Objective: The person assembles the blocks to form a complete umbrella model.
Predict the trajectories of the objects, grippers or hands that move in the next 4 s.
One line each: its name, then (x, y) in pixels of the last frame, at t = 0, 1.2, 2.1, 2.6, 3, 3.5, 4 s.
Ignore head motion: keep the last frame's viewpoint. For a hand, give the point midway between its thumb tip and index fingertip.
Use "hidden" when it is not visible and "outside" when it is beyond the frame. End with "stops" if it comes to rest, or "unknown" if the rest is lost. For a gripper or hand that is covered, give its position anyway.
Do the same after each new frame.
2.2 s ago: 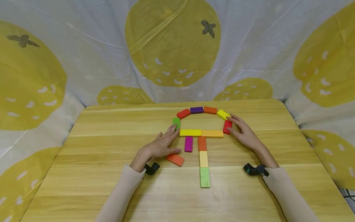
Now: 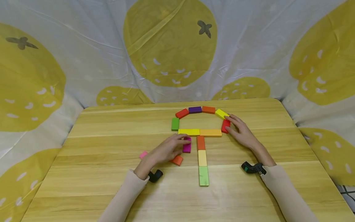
magenta rectangular block: (187, 145) (185, 152) (190, 160) (193, 184) (194, 192) stops
left hand: (183, 148) (182, 153) (187, 163) (190, 188) (191, 196) stops

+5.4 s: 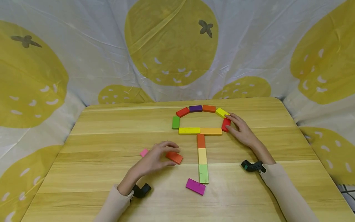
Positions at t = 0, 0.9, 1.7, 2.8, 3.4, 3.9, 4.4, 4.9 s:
orange rectangular block: (175, 157) (175, 161) (180, 176) stops
small pink square block: (145, 153) (145, 153) (145, 153) (145, 153) (146, 156) (158, 160) (168, 165) (171, 166)
left hand: (174, 160) (173, 163) (177, 178) (142, 155) (145, 158) (157, 163) (166, 169) (171, 170)

